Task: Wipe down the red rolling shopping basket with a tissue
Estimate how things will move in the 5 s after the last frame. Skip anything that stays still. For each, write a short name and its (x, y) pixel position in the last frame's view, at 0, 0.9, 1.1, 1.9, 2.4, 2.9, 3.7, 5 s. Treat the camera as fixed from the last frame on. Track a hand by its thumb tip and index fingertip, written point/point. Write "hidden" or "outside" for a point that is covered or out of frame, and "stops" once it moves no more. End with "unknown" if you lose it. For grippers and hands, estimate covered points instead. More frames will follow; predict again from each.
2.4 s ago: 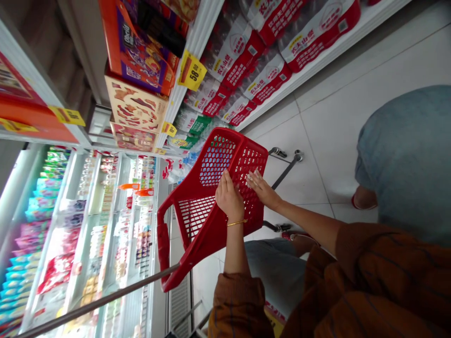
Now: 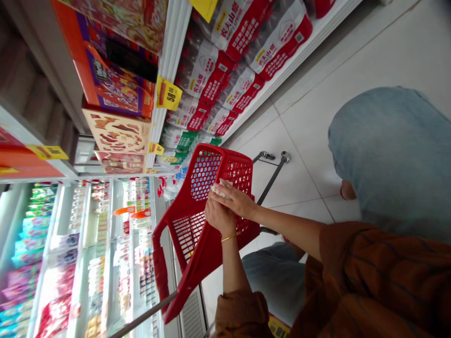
white tissue: (218, 189) (238, 183) (245, 183) (222, 176) (238, 180) (247, 183) (229, 178) hidden
left hand: (221, 197)/(212, 188) (223, 200)/(209, 186) (223, 200)/(210, 183) (221, 199)/(212, 184) (223, 202)/(211, 184) (229, 197)/(213, 183) (223, 190)/(215, 178) (224, 187)/(222, 178)
right hand: (222, 202)/(210, 196) (241, 193)/(233, 187) (248, 193)/(241, 185) (221, 191)/(210, 182) (241, 190)/(233, 183) (248, 192)/(242, 183) (230, 191)/(223, 181) unknown

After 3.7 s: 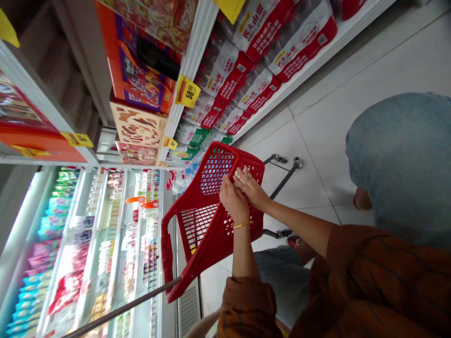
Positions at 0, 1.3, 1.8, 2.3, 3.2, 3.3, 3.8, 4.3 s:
red rolling shopping basket: (211, 211) (216, 201) (207, 217) (204, 220) (203, 222) (203, 222) (199, 222) (200, 219)
white tissue: (240, 176) hidden (236, 162) (240, 164) (242, 176) (242, 174) (241, 182) (246, 185)
left hand: (234, 186)/(227, 174) (235, 183)/(233, 175) (233, 187)/(231, 177) (233, 191)/(232, 183) (235, 194)/(233, 187) (235, 194)/(233, 188) (241, 192)/(238, 183) (240, 191)/(240, 184)

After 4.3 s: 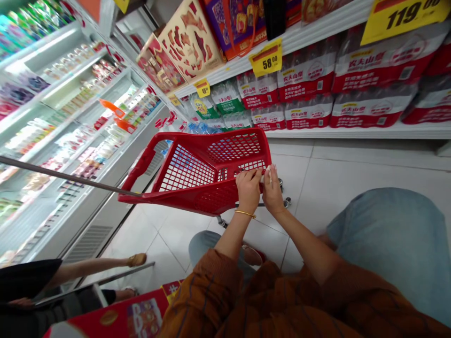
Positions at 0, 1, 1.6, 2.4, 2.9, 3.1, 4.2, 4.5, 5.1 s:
red rolling shopping basket: (204, 172) (210, 169) (214, 167) (213, 168) (209, 170) (206, 171) (203, 168) (204, 167) (207, 159)
white tissue: (268, 174) (270, 177) (269, 183) (270, 184) (272, 174) (271, 167) (263, 171) (257, 175) (251, 179)
left hand: (259, 175)/(261, 170) (259, 180)/(263, 167) (261, 179)/(262, 167) (261, 178)/(262, 168) (265, 178)/(264, 167) (266, 179)/(265, 168) (254, 193)/(255, 183) (251, 194)/(249, 186) (247, 191)/(251, 183)
right hand: (265, 184)/(266, 173) (268, 184)/(275, 170) (269, 189)/(271, 176) (269, 188)/(275, 173) (272, 178)/(273, 161) (271, 177)/(266, 161) (265, 174)/(254, 172) (259, 178)/(250, 175) (254, 189)/(245, 176)

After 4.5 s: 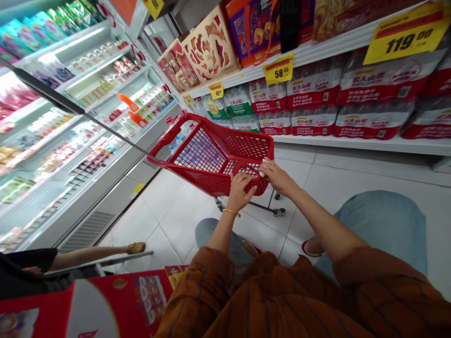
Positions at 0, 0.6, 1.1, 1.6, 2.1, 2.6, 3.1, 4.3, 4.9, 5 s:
red rolling shopping basket: (217, 158) (220, 152) (223, 149) (223, 148) (225, 149) (228, 155) (225, 152) (234, 149) (230, 150) (230, 150)
white tissue: (263, 170) (257, 172) (268, 165) (264, 174) (265, 177) (266, 180) (266, 183) (267, 187) (260, 186) (260, 183)
right hand: (265, 173)/(256, 170) (259, 181)/(252, 169) (269, 171)/(266, 156) (265, 181)/(267, 165) (263, 191)/(264, 177) (265, 197)/(266, 183) (265, 186)/(266, 173) (266, 196)/(268, 185) (259, 190)/(265, 176) (259, 188)/(264, 173)

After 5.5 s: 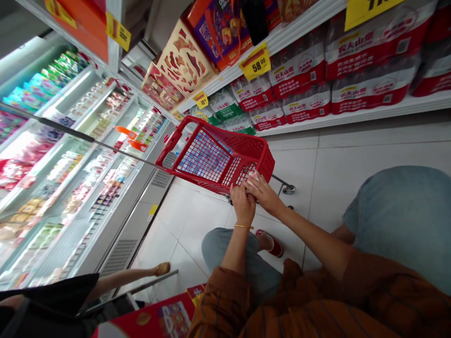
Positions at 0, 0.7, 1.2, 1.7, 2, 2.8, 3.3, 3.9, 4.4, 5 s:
white tissue: (252, 177) (251, 176) (256, 172) (251, 174) (248, 177) (257, 162) (247, 178) (257, 163) (257, 163) (254, 171)
right hand: (252, 192)/(242, 184) (255, 183)/(245, 181) (259, 177)/(249, 175) (254, 186)/(243, 181) (253, 189)/(240, 184) (260, 171)/(250, 166) (250, 190)/(239, 183) (258, 175)/(248, 171) (258, 174)/(249, 167) (256, 180)/(246, 174)

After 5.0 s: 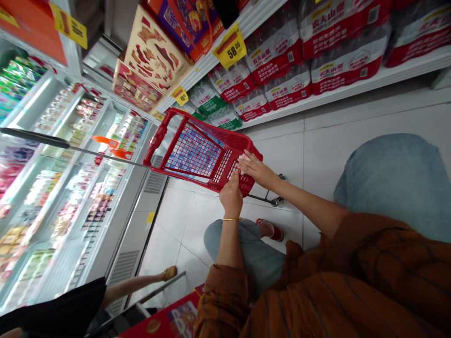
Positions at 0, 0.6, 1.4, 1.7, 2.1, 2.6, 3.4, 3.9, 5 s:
red rolling shopping basket: (205, 154) (207, 153) (211, 152) (215, 153) stops
white tissue: (243, 161) (247, 168) (252, 176) (255, 176) (249, 168) (253, 174) (249, 166) (246, 165) (254, 168)
left hand: (234, 186)/(237, 171) (238, 183)/(241, 169) (240, 183)/(240, 170) (241, 184)/(242, 170) (242, 183)/(246, 173) (239, 184)/(241, 172) (237, 180)/(235, 168) (237, 180)/(236, 168) (242, 175)/(234, 161)
right hand: (247, 170)/(236, 166) (247, 181)/(244, 170) (253, 186)/(249, 178) (258, 185)/(254, 177) (247, 182)/(245, 169) (253, 183)/(252, 173) (245, 175)/(250, 161) (246, 176)/(244, 164) (252, 178)/(252, 163)

